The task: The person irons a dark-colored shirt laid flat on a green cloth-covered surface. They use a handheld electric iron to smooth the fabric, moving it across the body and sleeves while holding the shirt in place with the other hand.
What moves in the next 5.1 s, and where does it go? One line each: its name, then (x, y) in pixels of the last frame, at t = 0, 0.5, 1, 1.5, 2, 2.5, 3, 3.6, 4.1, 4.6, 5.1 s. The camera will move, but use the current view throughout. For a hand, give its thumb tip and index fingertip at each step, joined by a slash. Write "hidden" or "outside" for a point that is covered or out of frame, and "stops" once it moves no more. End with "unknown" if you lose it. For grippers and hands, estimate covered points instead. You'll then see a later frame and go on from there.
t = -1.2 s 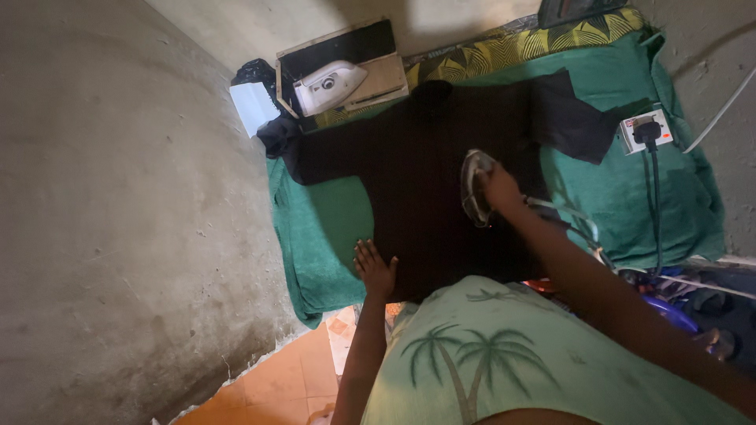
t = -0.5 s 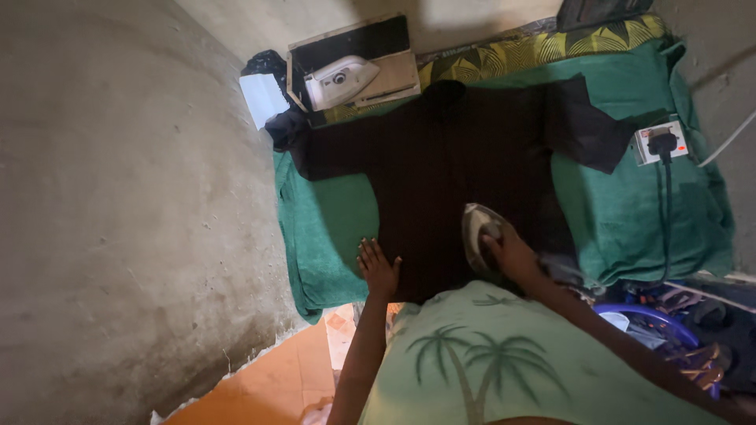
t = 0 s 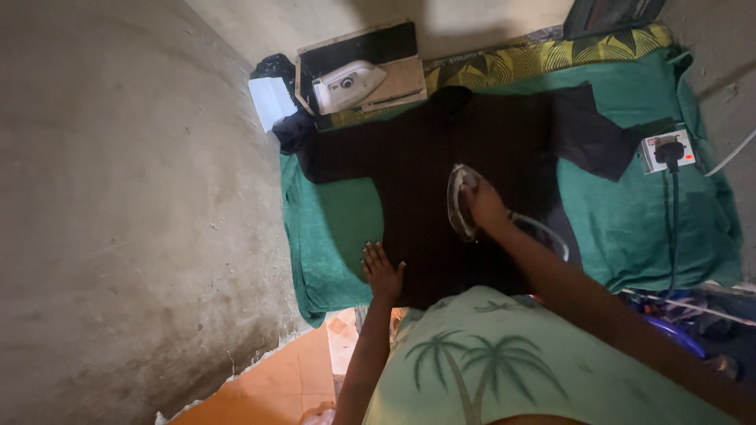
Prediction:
metal corded electric iron: (463, 202) (459, 160) (462, 175) (461, 174) (499, 207) (532, 148) (527, 110) (509, 104) (500, 100) (500, 106) (503, 109)
left hand: (405, 258)/(375, 239) (406, 258)/(376, 240) (406, 259)/(376, 241) (403, 256)/(375, 239) (434, 238)/(406, 216) (499, 216)/(490, 183) (503, 220)/(493, 186) (506, 215)/(493, 183) stops
right hand: (464, 185)/(478, 176) (458, 137)/(474, 136) (462, 157)/(476, 152) (457, 154)/(470, 147) (499, 193)/(514, 181) (541, 125)/(553, 127) (528, 82)/(540, 85) (510, 77)/(521, 80) (499, 67)/(507, 78) (501, 75)/(511, 84) (511, 78)/(513, 89)

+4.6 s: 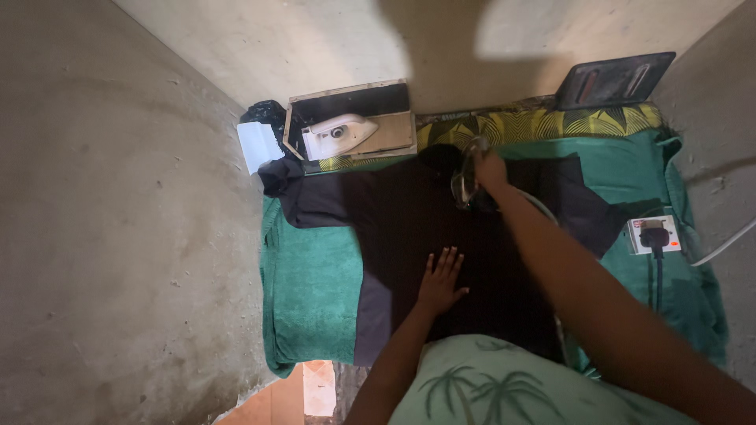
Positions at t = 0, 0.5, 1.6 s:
metal corded electric iron: (471, 175) (474, 179) (493, 181)
right hand: (473, 146)/(484, 153) (482, 151)/(485, 160) (493, 159)/(504, 161)

